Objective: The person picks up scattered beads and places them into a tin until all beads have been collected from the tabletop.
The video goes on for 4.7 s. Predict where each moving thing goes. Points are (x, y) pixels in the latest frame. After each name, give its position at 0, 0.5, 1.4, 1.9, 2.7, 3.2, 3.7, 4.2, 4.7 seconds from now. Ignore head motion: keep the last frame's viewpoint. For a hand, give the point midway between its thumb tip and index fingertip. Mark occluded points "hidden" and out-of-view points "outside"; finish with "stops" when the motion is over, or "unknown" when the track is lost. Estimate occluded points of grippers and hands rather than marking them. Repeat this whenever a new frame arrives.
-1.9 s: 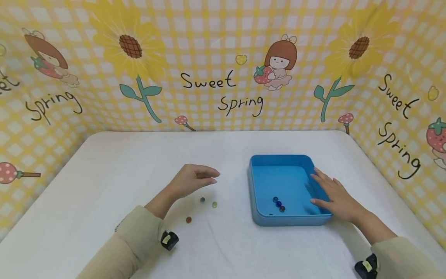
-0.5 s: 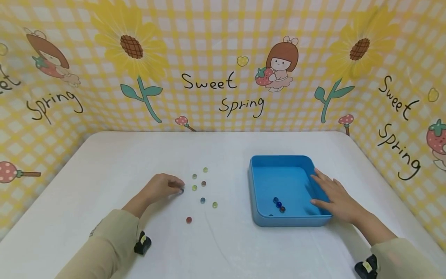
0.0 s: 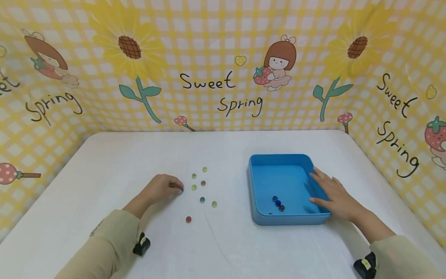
blue glass bead: (181, 189) (187, 183) (234, 180) (255, 182) (276, 187) (285, 188) (288, 193) (284, 196) (285, 197)
left hand: (175, 189) (182, 183) (228, 179) (249, 181) (269, 187) (278, 188) (280, 191) (278, 194) (277, 195)

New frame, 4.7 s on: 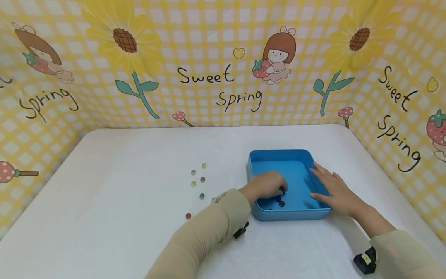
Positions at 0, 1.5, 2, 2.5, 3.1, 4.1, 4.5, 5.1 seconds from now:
red glass bead: (188, 215) (188, 215) (188, 215) (188, 215) (188, 215) (189, 216) (191, 211) (217, 198)
left hand: (277, 191) (241, 187) (218, 191) (200, 200) (188, 209) (184, 215) (187, 211) (211, 198)

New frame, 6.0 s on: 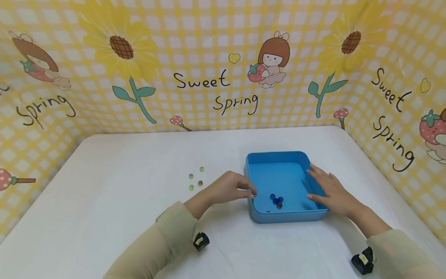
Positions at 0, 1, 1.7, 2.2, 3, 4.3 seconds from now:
red glass bead: (254, 195) (271, 195) (270, 192) (269, 191) (266, 206) (266, 206)
left hand: (247, 194) (266, 197) (266, 192) (264, 190) (252, 182) (190, 178)

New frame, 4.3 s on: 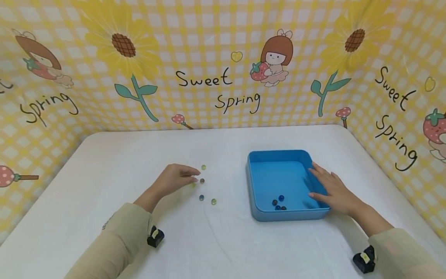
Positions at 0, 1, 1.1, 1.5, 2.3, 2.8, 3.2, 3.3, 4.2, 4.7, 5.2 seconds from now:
yellow-green glass bead: (194, 184) (193, 185) (193, 185) (198, 182) (234, 177) (255, 177) (270, 180) (273, 182) (276, 189) stops
left hand: (192, 176) (188, 184) (188, 184) (193, 181) (227, 177) (248, 176) (265, 180) (267, 181) (271, 189) stops

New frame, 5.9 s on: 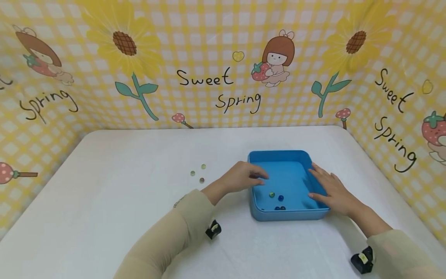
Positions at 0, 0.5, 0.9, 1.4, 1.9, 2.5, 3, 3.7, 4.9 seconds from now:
pale green glass bead: (192, 173) (192, 173) (192, 173) (192, 173) (192, 173) (193, 173) (193, 171) (217, 167) (270, 178)
left hand: (258, 180) (232, 176) (213, 169) (193, 168) (188, 171) (187, 172) (188, 171) (210, 168) (263, 177)

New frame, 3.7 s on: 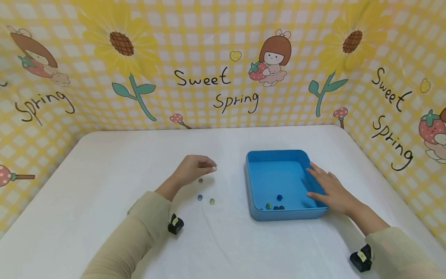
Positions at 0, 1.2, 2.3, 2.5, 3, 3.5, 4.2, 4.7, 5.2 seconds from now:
pale green glass bead: (215, 167) (268, 178) (275, 188) (275, 189) (275, 191) stops
left hand: (209, 168) (261, 177) (268, 188) (268, 189) (268, 191) (270, 188) (245, 168) (215, 162) (200, 162)

